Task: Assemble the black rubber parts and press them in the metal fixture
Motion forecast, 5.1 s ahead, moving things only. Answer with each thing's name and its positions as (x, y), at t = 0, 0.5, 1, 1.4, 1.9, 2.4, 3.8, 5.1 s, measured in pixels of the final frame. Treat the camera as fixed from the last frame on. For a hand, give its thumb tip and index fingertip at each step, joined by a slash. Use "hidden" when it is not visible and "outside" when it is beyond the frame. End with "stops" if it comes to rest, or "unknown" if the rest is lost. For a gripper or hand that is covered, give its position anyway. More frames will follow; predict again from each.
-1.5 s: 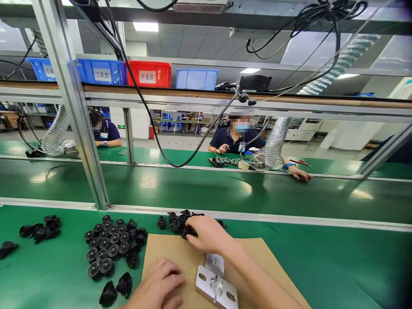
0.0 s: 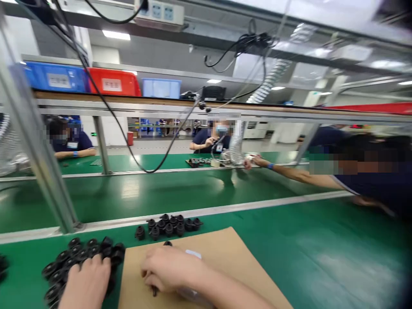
black rubber cap with spout: (154, 289) (157, 281) (164, 245) (158, 261) (156, 266) (155, 266) (153, 262) (154, 256)
round black base with metal centre: hidden hidden (155, 286) (150, 273) (147, 273) (145, 271) (144, 268) (147, 265)
right hand: (148, 284)/(147, 281) (156, 303)/(160, 283) (162, 253)/(160, 248) (162, 268)/(152, 260) (159, 273)/(148, 268) (160, 271)/(148, 268) (148, 265)/(158, 267) (155, 271)/(164, 258)

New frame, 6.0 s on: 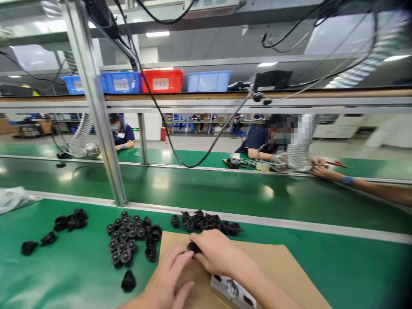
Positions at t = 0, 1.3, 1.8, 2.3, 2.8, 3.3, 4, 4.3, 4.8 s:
black rubber cap with spout: (195, 246) (189, 240) stops
black rubber cap with spout: hidden hidden (173, 238) (192, 244) (184, 245) (180, 246) (177, 247) stops
round black base with metal centre: hidden hidden hidden (176, 258) (170, 250) (168, 249) (167, 249) (167, 251) (165, 247)

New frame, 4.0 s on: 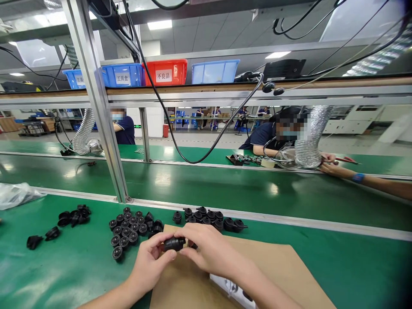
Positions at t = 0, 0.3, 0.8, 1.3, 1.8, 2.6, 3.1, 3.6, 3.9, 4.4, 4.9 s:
black rubber cap with spout: (180, 244) (178, 245) (177, 243) (179, 236) stops
round black base with metal centre: (169, 245) (169, 247) (168, 244) (169, 238) (171, 238) (182, 242) stops
black rubber cap with spout: hidden hidden hidden hidden hidden (150, 255) (165, 244) (181, 232) (182, 232) (177, 236) (177, 235)
left hand: (176, 251)/(176, 236) (177, 254)/(178, 238) (175, 251)/(175, 236) (168, 244)/(167, 224) (165, 243)/(168, 218) (136, 243)/(145, 231) (137, 235)/(143, 227) unknown
right hand: (187, 249)/(172, 240) (178, 247)/(182, 247) (186, 240)/(179, 239) (183, 245)/(175, 237) (180, 244)/(176, 239) (148, 285)/(144, 252) unknown

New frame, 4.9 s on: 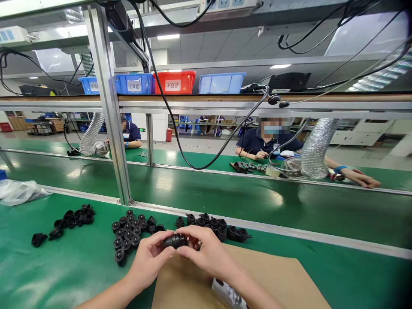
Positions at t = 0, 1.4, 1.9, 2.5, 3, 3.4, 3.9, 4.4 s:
black rubber cap with spout: (180, 240) (177, 247) (181, 244) (186, 248) (189, 254) (193, 259) stops
round black base with metal centre: (170, 242) (168, 247) (171, 242) (177, 253) (185, 259) (193, 264) stops
black rubber cap with spout: hidden hidden hidden hidden hidden (156, 253) (156, 265) (186, 223)
left hand: (174, 249)/(175, 234) (174, 254)/(176, 238) (168, 241)/(171, 227) (157, 233)/(163, 221) (148, 231)/(146, 222) (145, 237)/(143, 224) (141, 231)/(142, 224) (166, 242)/(164, 235)
right hand: (179, 250)/(173, 236) (183, 245)/(182, 251) (184, 251)/(173, 238) (187, 256)/(183, 255) (173, 265)/(173, 254) (153, 272)/(148, 249) (155, 272)/(155, 265) (189, 212)/(180, 220)

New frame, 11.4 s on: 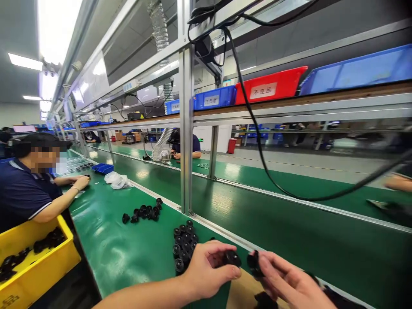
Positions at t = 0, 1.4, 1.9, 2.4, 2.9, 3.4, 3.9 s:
black rubber cap with spout: hidden (247, 266) (244, 261) (245, 267) (243, 264) outside outside
round black base with metal centre: (232, 259) (232, 261) (230, 258) (231, 261) (231, 261) outside outside
left hand: (246, 276)/(238, 252) (240, 273)/(242, 256) (238, 269)/(243, 256) (237, 269)/(240, 252) (238, 272)/(229, 243) outside outside

